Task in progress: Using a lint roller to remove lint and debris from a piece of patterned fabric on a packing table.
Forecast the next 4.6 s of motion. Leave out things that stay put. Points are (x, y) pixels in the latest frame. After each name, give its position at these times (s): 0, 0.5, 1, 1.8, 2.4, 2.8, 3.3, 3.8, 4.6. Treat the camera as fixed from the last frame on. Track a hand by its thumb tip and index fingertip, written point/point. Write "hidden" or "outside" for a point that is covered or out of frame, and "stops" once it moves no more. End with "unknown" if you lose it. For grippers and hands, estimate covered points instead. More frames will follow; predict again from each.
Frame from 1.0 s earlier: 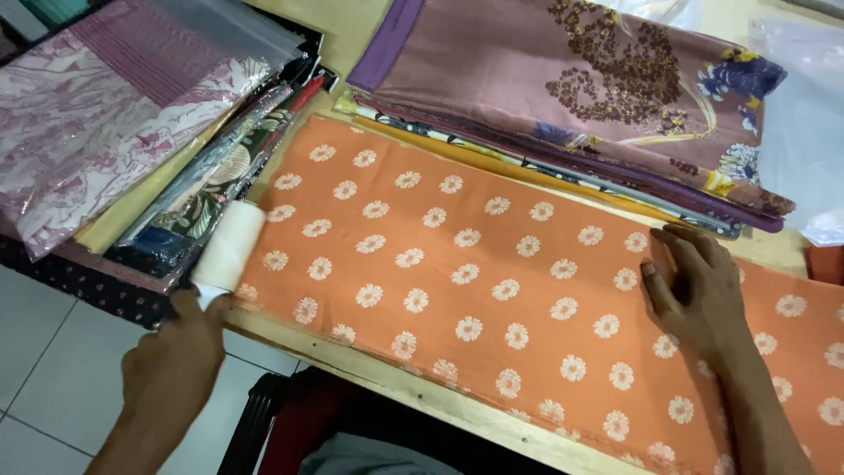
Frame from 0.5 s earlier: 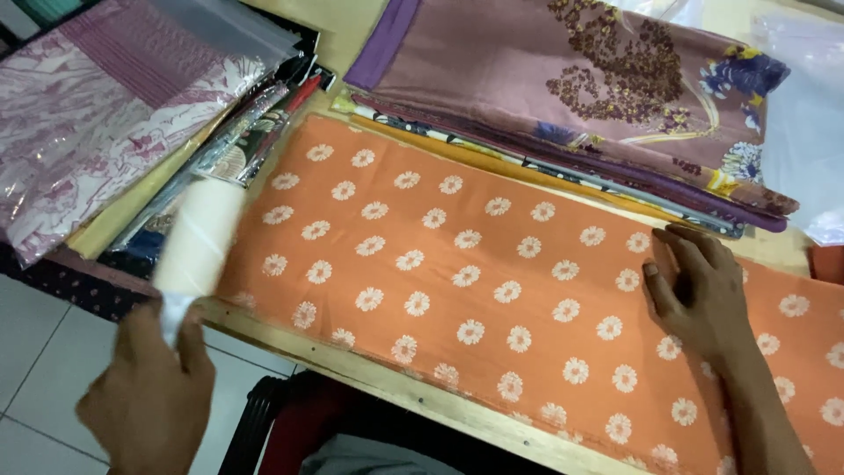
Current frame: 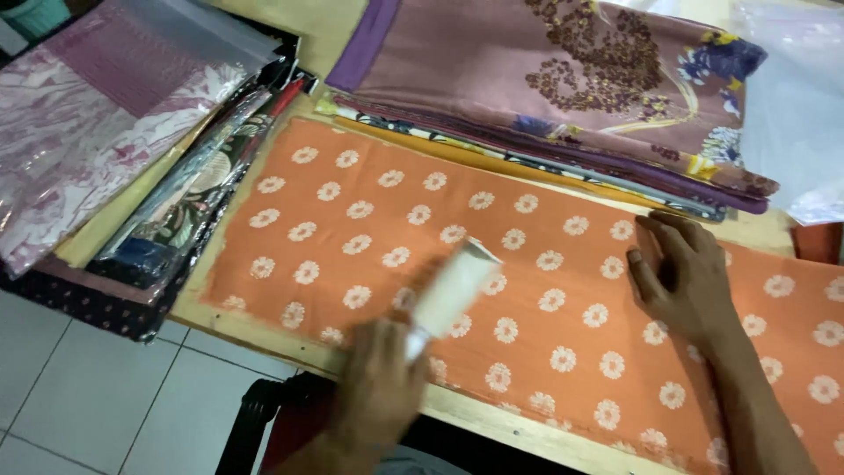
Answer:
white lint roller: (448, 296) (464, 292) (323, 212) (248, 189) (510, 256) (517, 252) (409, 184) (328, 145) (314, 107)
left hand: (429, 349)/(410, 333) (445, 342)/(432, 316) (321, 258)/(296, 246) (240, 248)/(223, 242) (486, 296)/(462, 281) (497, 297)/(487, 274) (395, 226)/(379, 198) (325, 188)/(298, 156) (315, 158)/(286, 161)

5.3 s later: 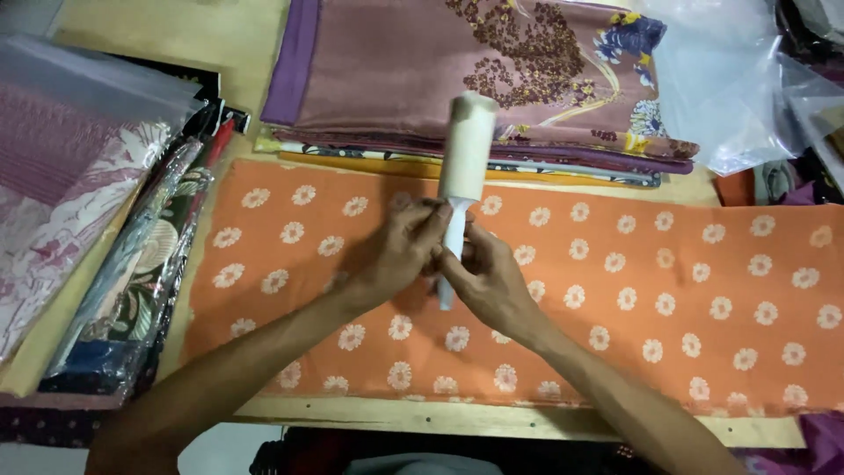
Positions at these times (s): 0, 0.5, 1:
white lint roller: (464, 165) (447, 223) (458, 225)
left hand: (455, 204)/(455, 246) (404, 217)/(407, 184) (436, 252)/(428, 195)
right hand: (426, 243)/(426, 245) (451, 295)/(465, 295) (449, 279)/(473, 290)

